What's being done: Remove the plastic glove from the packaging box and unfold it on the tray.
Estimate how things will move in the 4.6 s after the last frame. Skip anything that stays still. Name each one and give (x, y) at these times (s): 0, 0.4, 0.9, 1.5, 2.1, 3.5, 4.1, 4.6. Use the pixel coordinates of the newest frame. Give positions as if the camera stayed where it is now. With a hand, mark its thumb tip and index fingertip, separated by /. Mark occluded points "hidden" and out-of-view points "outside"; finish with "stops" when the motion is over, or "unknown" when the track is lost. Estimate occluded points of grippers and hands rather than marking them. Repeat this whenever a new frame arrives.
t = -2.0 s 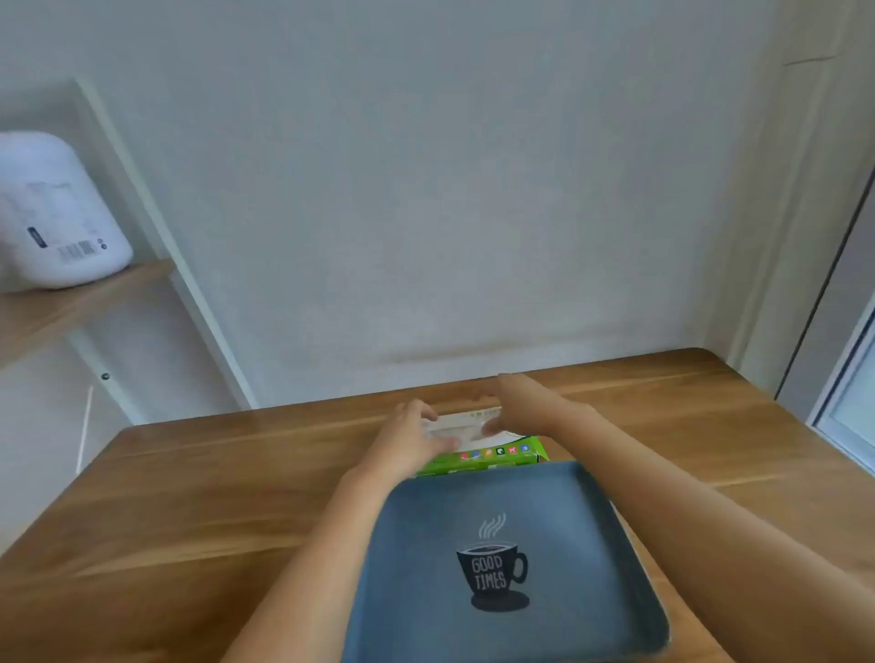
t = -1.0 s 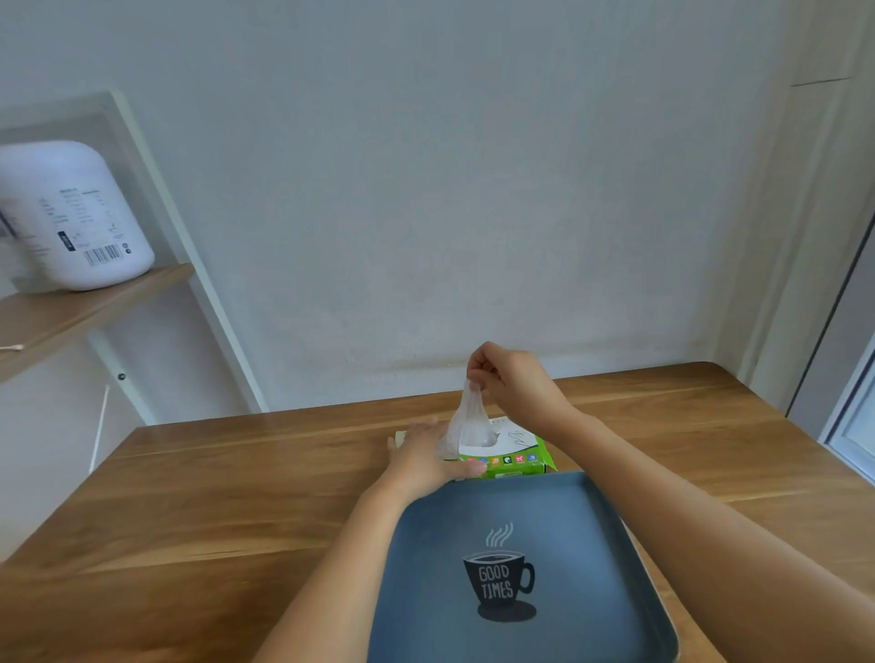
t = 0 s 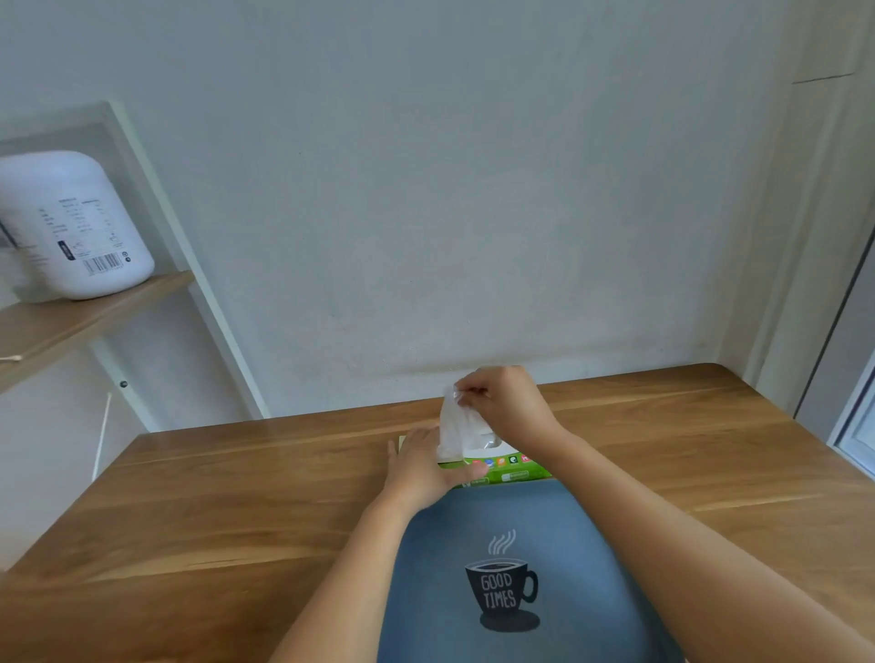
clear plastic glove: (461, 424) (479, 361) (556, 512) (527, 646) (428, 494) (483, 550) (490, 581) (494, 579)
left hand: (486, 458)/(448, 428) (456, 416)/(451, 406) (567, 457)/(597, 470) (512, 608)/(460, 607) (380, 444)/(372, 431) (532, 583)/(517, 515) (467, 639)/(428, 528) (435, 449)/(424, 425)
right hand: (462, 395)/(454, 396) (507, 289)/(503, 300) (522, 423)/(471, 396) (630, 596)/(573, 573) (498, 472)/(497, 471) (524, 555)/(492, 518) (525, 634)/(522, 518) (506, 437)/(492, 436)

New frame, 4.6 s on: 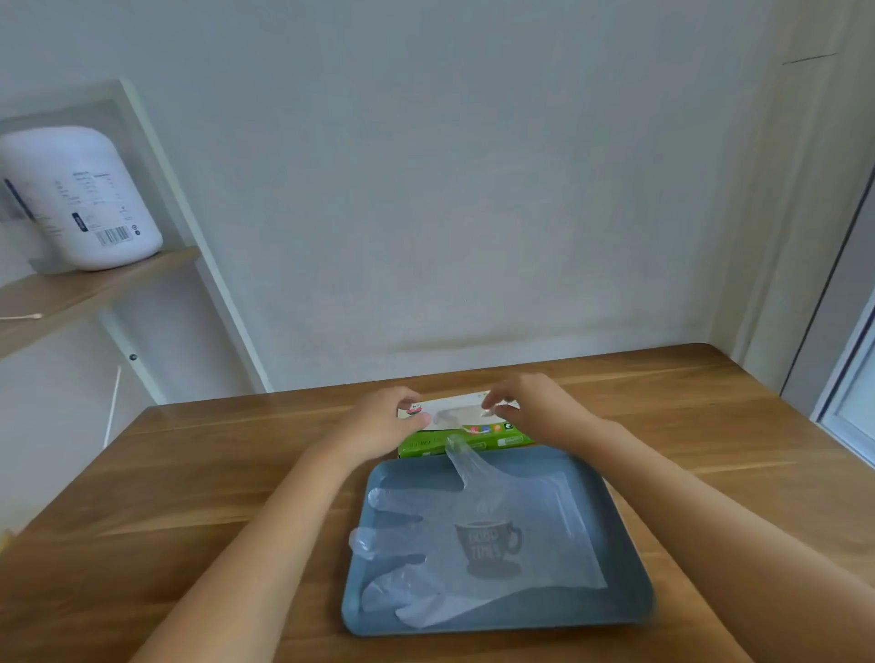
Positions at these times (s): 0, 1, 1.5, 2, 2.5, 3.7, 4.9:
green and white glove box: (462, 422) (468, 409) (465, 410) (460, 408) (461, 406) (458, 412) (487, 395)
clear plastic glove: hidden hidden hidden hidden hidden (452, 407) (462, 382)
left hand: (429, 415)/(419, 394) (459, 426)/(443, 390) (459, 431)/(443, 390) (461, 431)/(444, 389) (462, 432)/(444, 390) (464, 431)/(447, 387) (465, 381)/(462, 376)
right hand: (496, 404)/(484, 404) (452, 414)/(461, 404) (454, 400)/(455, 405) (458, 407)/(459, 410) (462, 419)/(459, 408) (453, 421)/(438, 399) (488, 370)/(479, 365)

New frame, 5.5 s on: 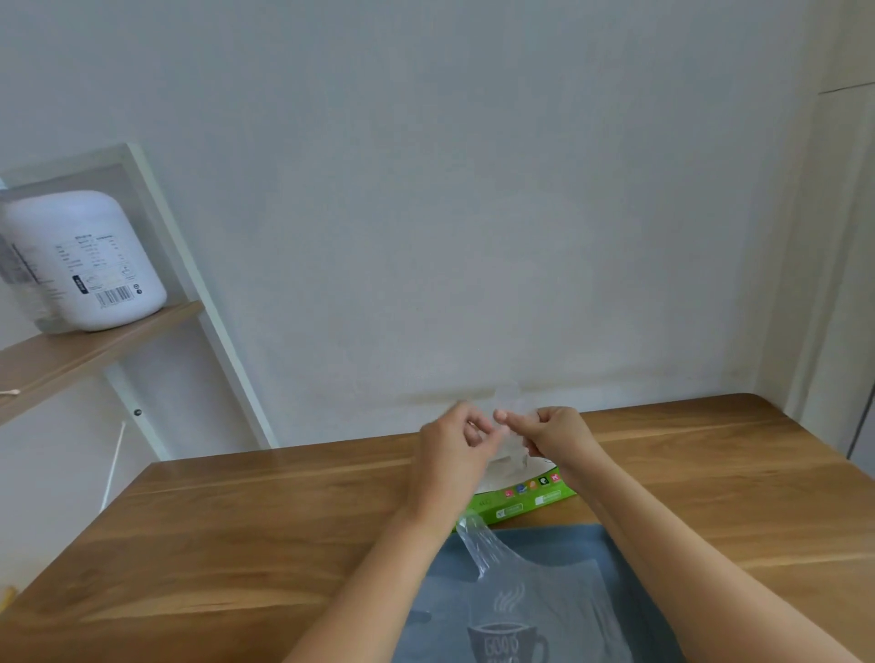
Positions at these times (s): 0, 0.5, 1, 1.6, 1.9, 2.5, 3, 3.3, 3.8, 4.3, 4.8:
green and white glove box: (509, 487) (509, 487) (525, 488) (523, 486) (532, 477) (517, 501) stops
clear plastic glove: (503, 431) (505, 428) (514, 453) (521, 435) (571, 355) (531, 458) (474, 568) (476, 609) (496, 641) (531, 629) (520, 634)
left hand: (504, 428)/(491, 433) (504, 422)/(505, 431) (489, 474)/(490, 488) (519, 466)/(493, 475) (518, 464)/(466, 449) (549, 539)/(535, 423) (422, 529)/(432, 552) (447, 576)/(438, 582) (439, 526)/(431, 529) (545, 636)/(546, 621) (547, 655)/(514, 546)
right hand: (491, 418)/(529, 434) (508, 386)/(538, 429) (507, 406)/(523, 422) (549, 405)/(534, 437) (602, 306)/(581, 335) (505, 386)/(522, 431) (519, 490)/(508, 509) (536, 548)/(543, 564) (558, 566)/(559, 581) (539, 570)/(548, 570) (531, 580)/(512, 544)

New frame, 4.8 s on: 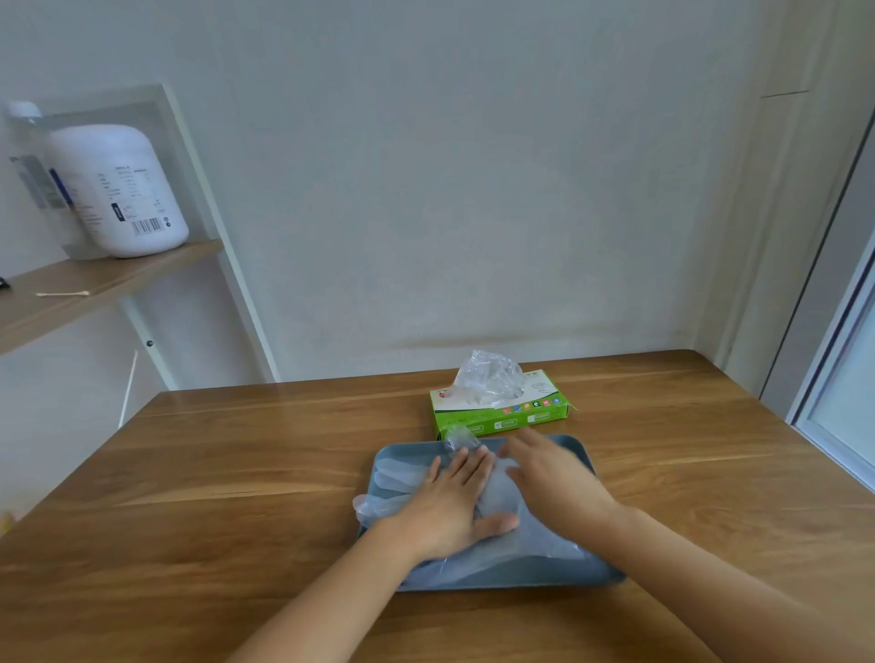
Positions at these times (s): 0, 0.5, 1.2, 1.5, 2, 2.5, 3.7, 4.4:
clear plastic glove: (488, 376) (488, 376) (472, 372) (494, 364) (507, 327) (524, 370) (435, 474) (474, 519)
left hand: (514, 517)/(492, 449) (467, 560)/(445, 458) (479, 403)/(467, 373) (494, 408)/(486, 383) (470, 391)/(468, 379) (401, 276)/(443, 307) (422, 413)/(427, 425) (442, 413)/(445, 402)
right hand: (505, 465)/(491, 444) (532, 558)/(520, 456) (488, 362)/(488, 365) (511, 341)/(506, 351) (536, 265)/(538, 273) (492, 294)/(502, 303) (500, 429)/(495, 420) (530, 465)/(525, 457)

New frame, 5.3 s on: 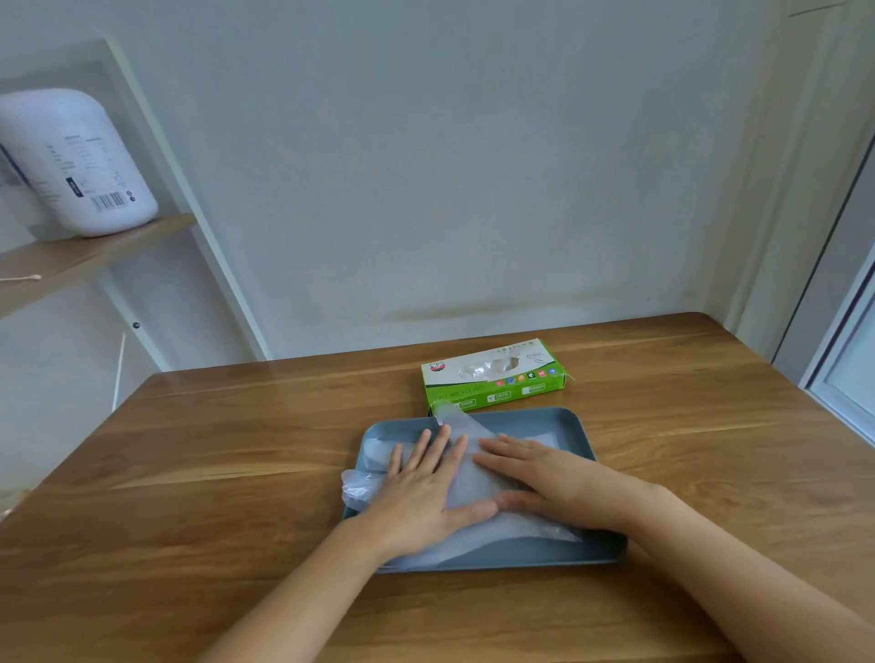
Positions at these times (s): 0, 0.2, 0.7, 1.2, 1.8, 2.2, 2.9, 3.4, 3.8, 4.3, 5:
green and white glove box: (492, 377) (492, 377) (476, 374) (478, 374) (484, 377) (480, 376) (489, 378) (495, 375) (469, 381) stops
clear plastic glove: hidden hidden hidden hidden hidden hidden (499, 357) (533, 327) (482, 355) (421, 410) (426, 515)
left hand: (491, 505)/(466, 433) (467, 526)/(440, 437) (455, 383)/(441, 351) (467, 392)/(454, 354) (466, 392)/(453, 352) (467, 392)/(452, 353) (469, 393)/(455, 352) (462, 388)/(452, 359) (498, 370)/(489, 310) (410, 365)/(410, 396) (452, 438)/(439, 357)
right hand: (489, 499)/(466, 443) (527, 545)/(487, 443) (494, 378)/(487, 372) (485, 373)/(499, 381) (489, 360)/(492, 371) (482, 372)/(479, 360) (511, 317)/(514, 329) (536, 273)/(533, 292) (492, 305)/(489, 330) (475, 479)/(463, 357) (456, 383)/(449, 411)

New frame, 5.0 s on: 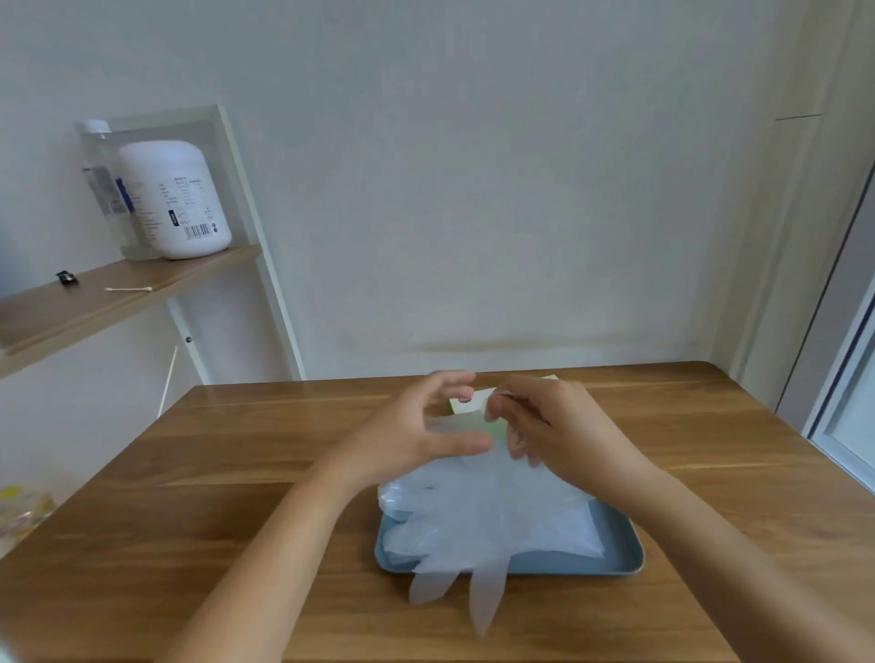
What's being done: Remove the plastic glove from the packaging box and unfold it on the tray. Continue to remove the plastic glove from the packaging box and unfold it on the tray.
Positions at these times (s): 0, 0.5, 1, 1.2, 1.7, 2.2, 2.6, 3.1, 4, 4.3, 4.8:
green and white glove box: (481, 406) (481, 406) (481, 406) (481, 406) (481, 406) (481, 406) (481, 406) (481, 406) (512, 402) (508, 396) (518, 391)
clear plastic glove: (472, 509) (487, 475) (488, 502) (490, 505) (516, 502) (506, 500) (506, 505) (508, 508) (519, 512) stops
left hand: (499, 441)/(483, 377) (463, 422)/(466, 433) (468, 461)/(444, 463) (446, 462)/(424, 459) (522, 482)/(516, 456) (523, 511)/(504, 459) (488, 521)/(475, 462) (489, 522)/(473, 461) (481, 428)/(475, 403) (498, 406)/(483, 381) (500, 412)/(492, 385)
right hand: (501, 397)/(494, 421) (550, 385)/(536, 407) (553, 447)/(566, 478) (554, 454)/(566, 480) (552, 459)/(563, 482) (516, 499)/(502, 464) (544, 531)/(537, 470) (546, 475)/(567, 463) (544, 415)/(549, 397) (506, 399)/(532, 416) (518, 395)/(530, 410)

